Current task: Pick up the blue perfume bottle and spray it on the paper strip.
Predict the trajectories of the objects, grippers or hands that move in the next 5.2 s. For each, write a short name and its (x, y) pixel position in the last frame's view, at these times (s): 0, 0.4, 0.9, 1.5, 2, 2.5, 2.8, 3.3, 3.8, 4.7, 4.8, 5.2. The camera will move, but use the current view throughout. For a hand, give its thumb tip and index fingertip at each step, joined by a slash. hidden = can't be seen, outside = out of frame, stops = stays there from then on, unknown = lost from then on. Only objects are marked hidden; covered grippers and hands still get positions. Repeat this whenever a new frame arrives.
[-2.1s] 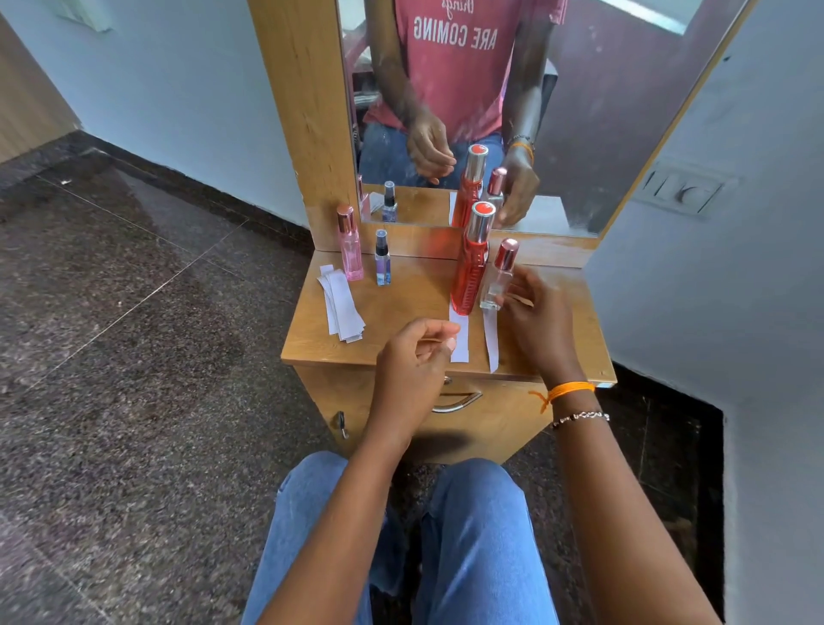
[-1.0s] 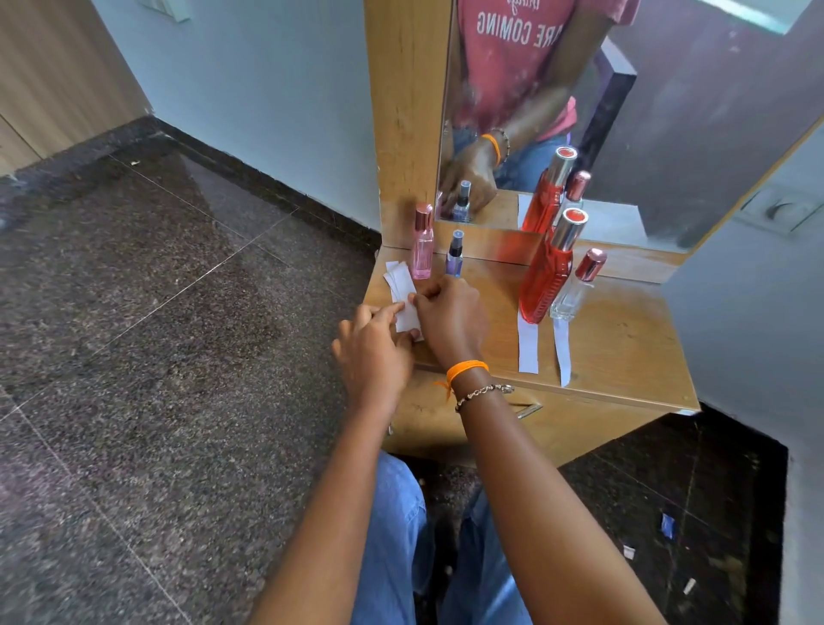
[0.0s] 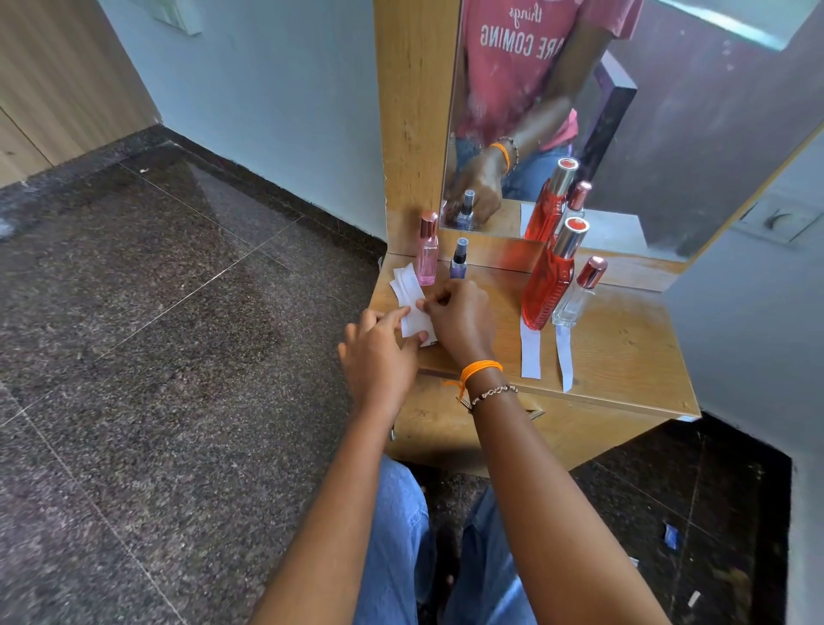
small blue perfume bottle: (458, 265) (458, 265) (458, 265) (458, 265) (458, 265) (458, 267) (485, 295) (520, 350) (516, 357) (530, 427) (527, 406) (528, 390)
white paper strip: (417, 303) (423, 302) (423, 303) (456, 322) (458, 325) (444, 348) (458, 348) (494, 353) (531, 393) stops
small clear cap: (462, 244) (462, 244) (462, 244) (462, 244) (462, 244) (461, 245) (499, 273) (542, 326) (544, 321) (607, 336) (598, 355) (598, 362)
left hand: (419, 328)/(405, 302) (415, 329)/(402, 302) (416, 331)/(411, 304) (408, 316)/(409, 292) (439, 326)/(443, 324) (418, 318)/(422, 307) (448, 321)/(448, 311) (474, 309)/(480, 289) (504, 348)/(538, 343) (543, 387)/(566, 414) (545, 390)/(571, 396) (541, 378)/(548, 365)
right hand: (422, 299)/(425, 306) (430, 297)/(429, 308) (427, 302)/(429, 288) (458, 319)/(484, 299) (461, 334)/(507, 321) (459, 285)/(466, 241) (489, 304)/(485, 276) (511, 354)/(546, 316) (523, 353)/(535, 317) (598, 331)/(596, 338) (590, 359)/(588, 350) (595, 372)/(604, 340)

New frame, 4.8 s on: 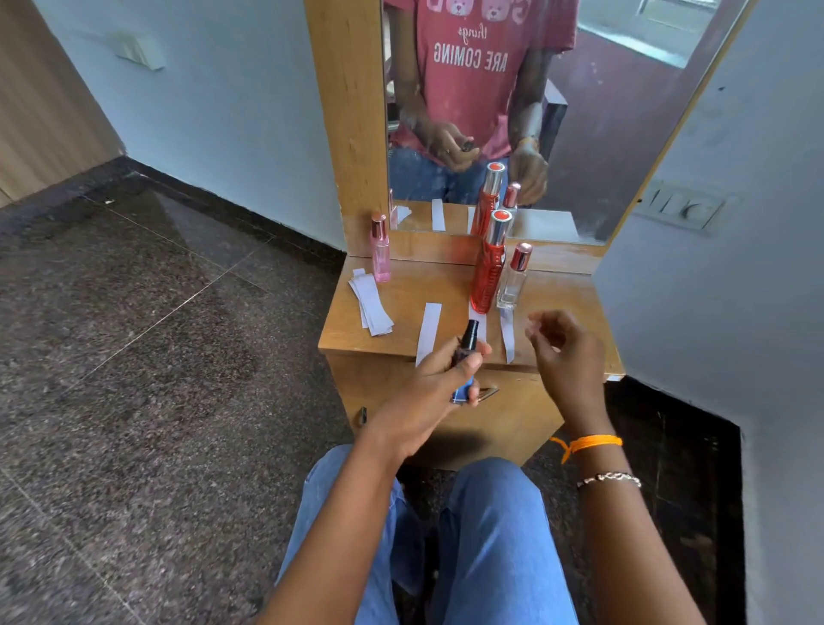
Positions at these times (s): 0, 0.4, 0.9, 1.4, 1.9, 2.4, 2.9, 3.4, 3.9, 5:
small blue perfume bottle: (465, 367) (468, 354) (473, 340) (480, 329) (493, 339) (495, 352) (482, 356) (488, 356) (502, 361) (496, 361)
white paper strip: (427, 334) (427, 334) (433, 320) (436, 313) (442, 342) (446, 372) (455, 382) (458, 385) (451, 332) (450, 325)
left hand: (481, 355)/(499, 355) (479, 346)/(481, 332) (456, 317)/(459, 310) (423, 316)/(428, 296) (439, 318)/(445, 317) (445, 338)/(448, 325) (453, 352)/(454, 331) (455, 360)/(454, 341) (450, 315)/(440, 290) (491, 362)/(489, 345)
right hand: (527, 332)/(524, 324) (532, 344)/(538, 315) (457, 365)/(474, 310) (467, 354)/(481, 296) (487, 339)/(479, 301) (478, 351)/(473, 311) (458, 357)/(453, 323) (466, 359)/(463, 326) (491, 370)/(477, 329) (481, 387)/(503, 338)

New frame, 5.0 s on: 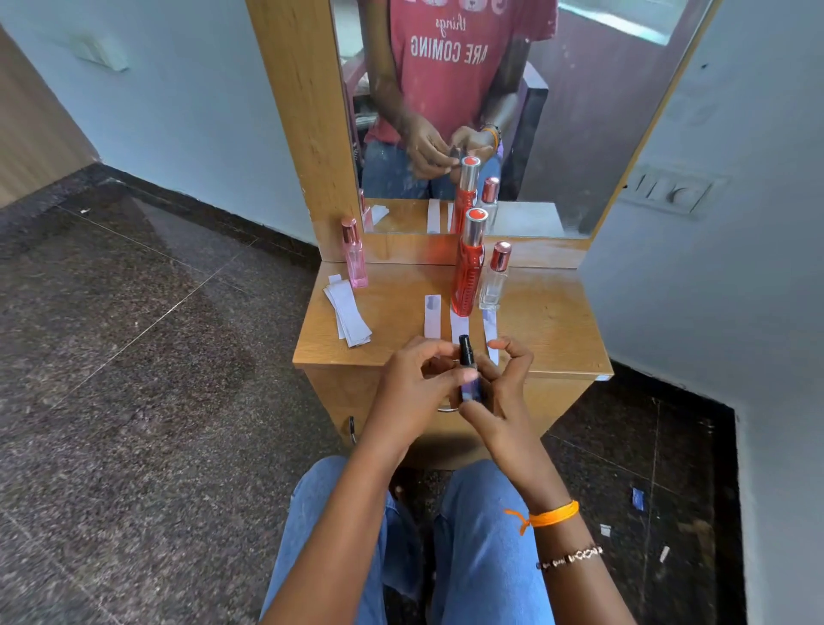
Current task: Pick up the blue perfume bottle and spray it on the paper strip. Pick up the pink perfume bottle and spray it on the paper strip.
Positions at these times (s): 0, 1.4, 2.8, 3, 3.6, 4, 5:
small blue perfume bottle: (470, 378) (435, 382) (425, 296) (428, 286) stops
white paper strip: (348, 312) (348, 312) (348, 312) (348, 312) (343, 309) (361, 291) (353, 340)
small clear cap: hidden (453, 351) hidden (433, 263) stops
left hand: (472, 371)/(469, 352) (453, 372)/(432, 338) (378, 339)/(385, 329) (348, 327)/(338, 314) (351, 325)/(336, 299) (348, 326)/(335, 297) (356, 322)/(359, 308)
right hand: (461, 399)/(482, 346) (453, 355)/(444, 348) (414, 266)/(411, 251) (365, 288)/(356, 281) (346, 299)/(355, 311) (364, 288)/(368, 305) (354, 249)/(364, 259)

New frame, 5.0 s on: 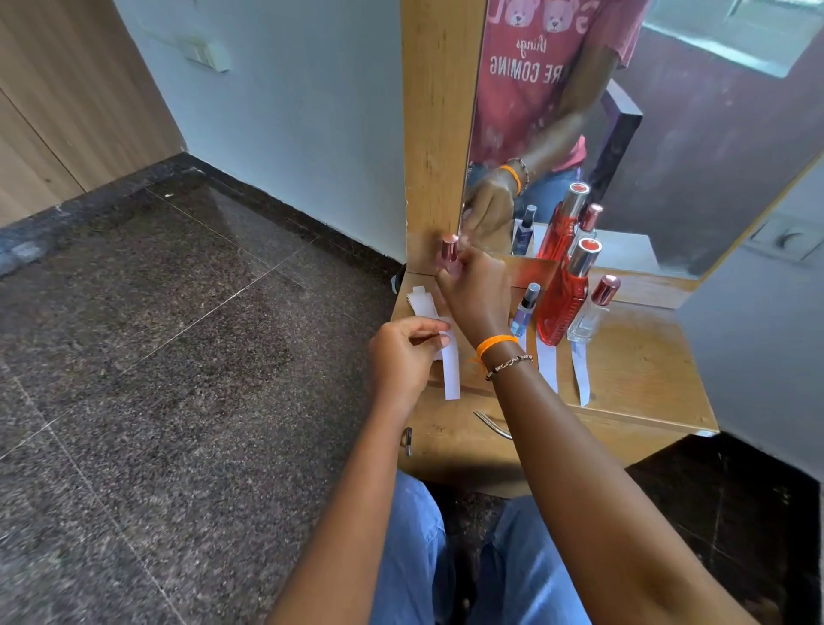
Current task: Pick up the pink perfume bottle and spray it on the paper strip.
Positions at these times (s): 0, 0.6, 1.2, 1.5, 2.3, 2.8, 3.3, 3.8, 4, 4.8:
pink perfume bottle: (449, 267) (521, 352) (505, 395) (508, 399) (534, 407) (546, 400) (545, 391) (572, 411) (561, 392) (547, 391)
white paper strip: (451, 360) (491, 364) (514, 366) (514, 366) (514, 366) (514, 366) (514, 365) (531, 404) (545, 434) (544, 446)
metallic pink cap: (449, 246) (536, 324) (522, 350) (532, 353) (618, 384) stops
left hand: (444, 339)/(448, 325) (479, 348)/(481, 334) (518, 366)/(523, 353) (519, 374)/(524, 360) (546, 389)/(544, 366) (507, 342)/(493, 316) (483, 338)/(483, 314) (500, 366)/(498, 359) (509, 379)/(511, 362) (522, 393)/(519, 363)
right hand: (448, 265)/(455, 275) (515, 349)/(525, 349) (516, 381)/(522, 347) (515, 360)/(523, 352) (616, 383)/(632, 344) (533, 412)/(557, 363) (541, 400)/(557, 339) (554, 392)/(577, 339) (531, 400)/(548, 342) (531, 404)/(526, 343)

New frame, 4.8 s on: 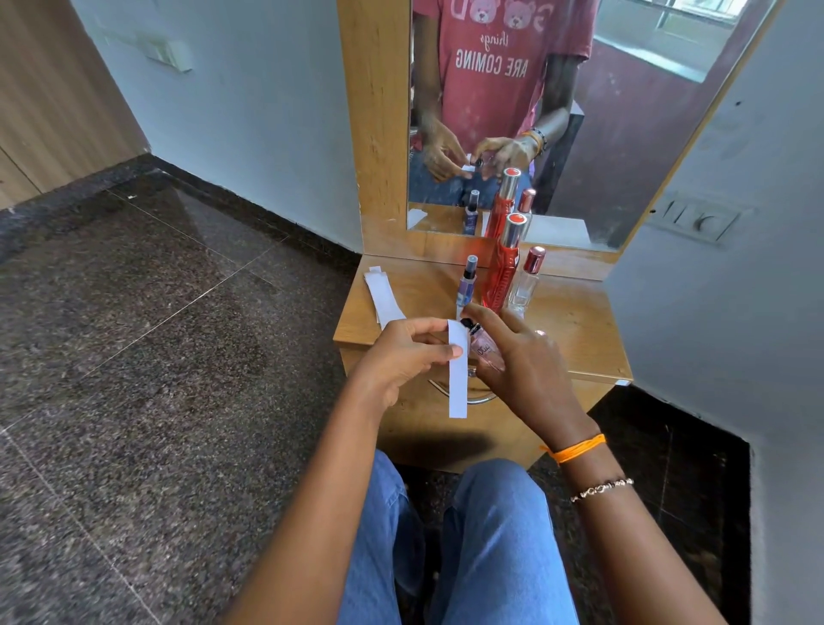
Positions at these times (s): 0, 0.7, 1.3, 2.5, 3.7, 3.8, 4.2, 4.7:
pink perfume bottle: (484, 348) (493, 353) (484, 353) (469, 375) (446, 299) (448, 271) (437, 270) (438, 275)
white paper strip: (458, 369) (437, 329) (441, 313) stops
metallic pink cap: (541, 334) (541, 334) (541, 334) (534, 335) (462, 272) (460, 246) hidden hidden
left hand: (460, 349)/(459, 324) (444, 311)/(430, 295) (439, 293)/(428, 278) (470, 358)/(469, 345) (431, 299)/(426, 276) (420, 307)/(429, 294) (420, 336)/(441, 314) (424, 336)/(440, 312)
right hand: (471, 361)/(464, 305) (479, 368)/(477, 313) (467, 364)/(473, 311) (534, 343)/(519, 326) (454, 297)/(434, 251) (459, 264)/(437, 228) (452, 245)/(430, 235) (448, 237)/(425, 225)

